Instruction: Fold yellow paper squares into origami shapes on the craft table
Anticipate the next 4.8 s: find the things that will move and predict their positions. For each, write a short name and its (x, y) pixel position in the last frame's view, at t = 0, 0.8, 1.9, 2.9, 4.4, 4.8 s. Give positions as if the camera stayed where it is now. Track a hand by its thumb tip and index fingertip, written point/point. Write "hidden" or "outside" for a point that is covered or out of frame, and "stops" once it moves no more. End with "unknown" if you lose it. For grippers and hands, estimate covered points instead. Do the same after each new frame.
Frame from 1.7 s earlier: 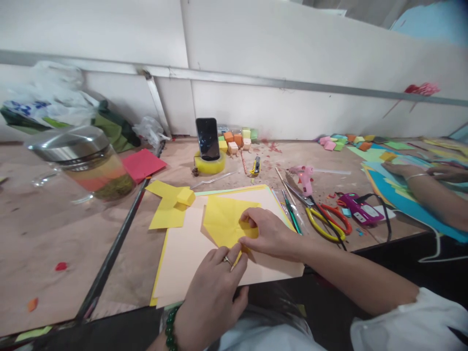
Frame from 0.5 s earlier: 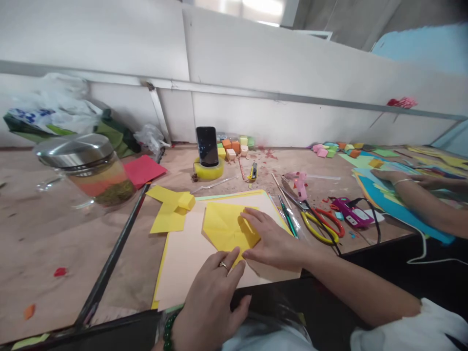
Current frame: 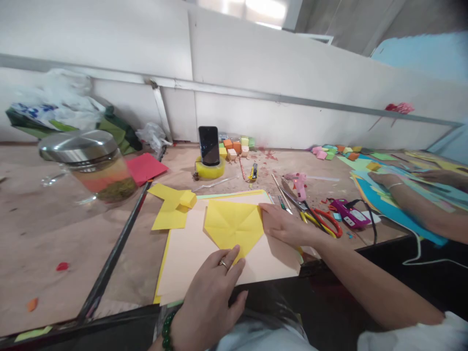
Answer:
left hand: (236, 288)/(245, 264) (242, 285)/(243, 262) (232, 276)/(236, 264) (231, 279)/(240, 264) (232, 282)/(240, 258) (230, 283)/(240, 260)
right hand: (267, 227)/(256, 205) (273, 223)/(257, 215) (254, 243)/(252, 246) (238, 236)/(246, 235) (263, 228)/(254, 216) (254, 231)/(254, 210)

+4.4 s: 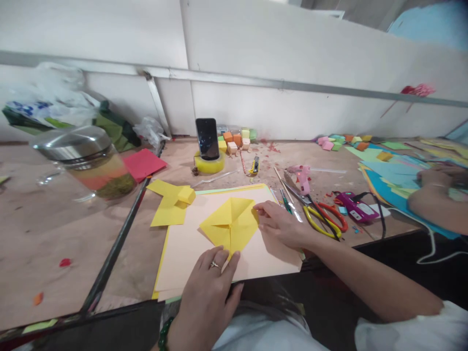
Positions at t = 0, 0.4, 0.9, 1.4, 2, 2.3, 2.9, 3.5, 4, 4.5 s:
left hand: (232, 278)/(240, 254) (230, 279)/(239, 256) (230, 281)/(237, 263) (229, 281)/(235, 272) (240, 277)/(236, 252) (238, 276)/(234, 252) (231, 272)/(233, 257) (237, 275)/(236, 249) stops
right hand: (264, 224)/(255, 211) (255, 226)/(255, 205) (241, 248)/(246, 234) (264, 212)/(249, 215) (255, 248)/(233, 240) (257, 256)/(241, 243) (237, 231)/(241, 232) (236, 228)/(244, 230) (235, 228)/(244, 230) (239, 230)/(239, 224)

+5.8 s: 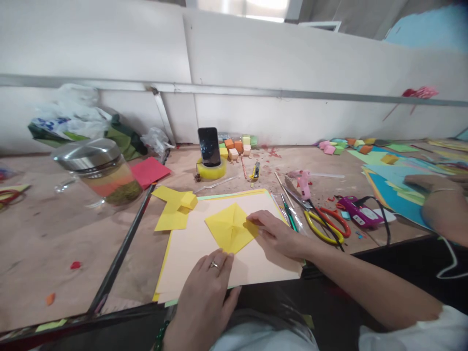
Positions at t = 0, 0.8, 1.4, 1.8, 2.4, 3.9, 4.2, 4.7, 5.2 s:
yellow origami paper: (232, 227) (232, 226) (233, 227) (233, 229) (229, 229) (230, 226) (228, 194) (223, 208) (224, 201)
left hand: (229, 280)/(235, 260) (245, 291)/(237, 258) (242, 288)/(235, 259) (240, 288)/(235, 263) (238, 284)/(237, 261) (230, 292)/(232, 274) (215, 194)/(214, 185) (222, 207)/(225, 204) unknown
right hand: (262, 230)/(247, 222) (262, 242)/(259, 243) (269, 239)/(259, 237) (269, 235)/(261, 229) (238, 252)/(250, 244) (234, 221)/(230, 198) (235, 193)/(233, 179) (233, 201)/(226, 196) (234, 211)/(226, 206)

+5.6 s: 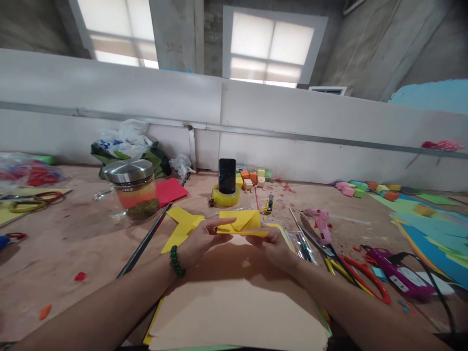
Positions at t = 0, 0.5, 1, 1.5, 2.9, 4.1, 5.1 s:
yellow origami paper: (240, 223) (241, 225) (241, 225) (243, 222) (239, 221) (239, 227) (238, 237)
left hand: (233, 236)/(237, 220) (233, 221)/(225, 212) (239, 230)/(235, 224) (237, 228)/(236, 226) (236, 226)/(231, 219) (236, 233)/(235, 227) (232, 231)/(234, 233)
right hand: (247, 235)/(241, 232) (248, 230)/(245, 227) (251, 226)/(257, 213) (253, 224)/(258, 207) (247, 231)/(259, 230) (247, 232)/(241, 229) (249, 239)/(242, 234)

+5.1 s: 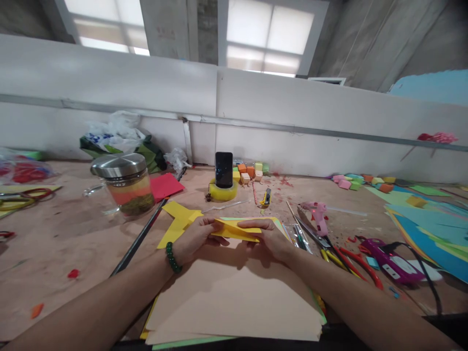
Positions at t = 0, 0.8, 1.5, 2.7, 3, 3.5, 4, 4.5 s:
yellow origami paper: (235, 231) (235, 232) (241, 240) (243, 243) (241, 246) (240, 249) (240, 249) (235, 251)
left hand: (229, 225)/(231, 227) (231, 237)/(228, 238) (244, 253)/(245, 228) (235, 229)/(238, 228) (233, 246)/(230, 256) (230, 253)/(232, 261) (230, 253)/(232, 263) (235, 238)/(229, 268)
right hand: (246, 233)/(239, 228) (253, 232)/(240, 221) (243, 248)/(232, 230) (242, 257)/(237, 247) (243, 258)/(237, 248) (244, 259)/(232, 243) (241, 259)/(230, 234) (245, 261)/(226, 230)

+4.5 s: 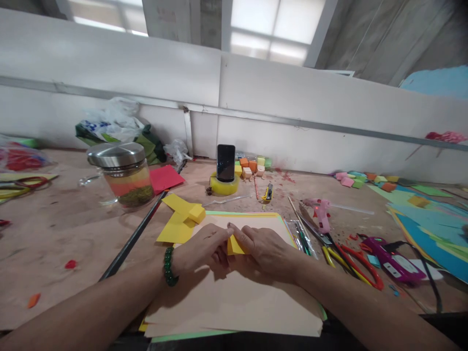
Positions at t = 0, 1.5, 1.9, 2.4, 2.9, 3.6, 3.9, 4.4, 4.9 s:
left hand: (237, 233)/(230, 263) (247, 252)/(246, 259) (249, 252)/(239, 261) (246, 240)/(234, 250) (247, 246)/(236, 252) (247, 247)/(233, 254) (240, 246)/(230, 249) (232, 249)/(239, 241) (235, 250)/(233, 257)
right hand: (246, 255)/(227, 225) (245, 236)/(245, 245) (247, 233)/(250, 247) (248, 235)/(254, 231) (248, 236)/(253, 234) (246, 238)/(251, 230) (247, 229)/(249, 218) (251, 229)/(248, 216) (252, 230)/(248, 217)

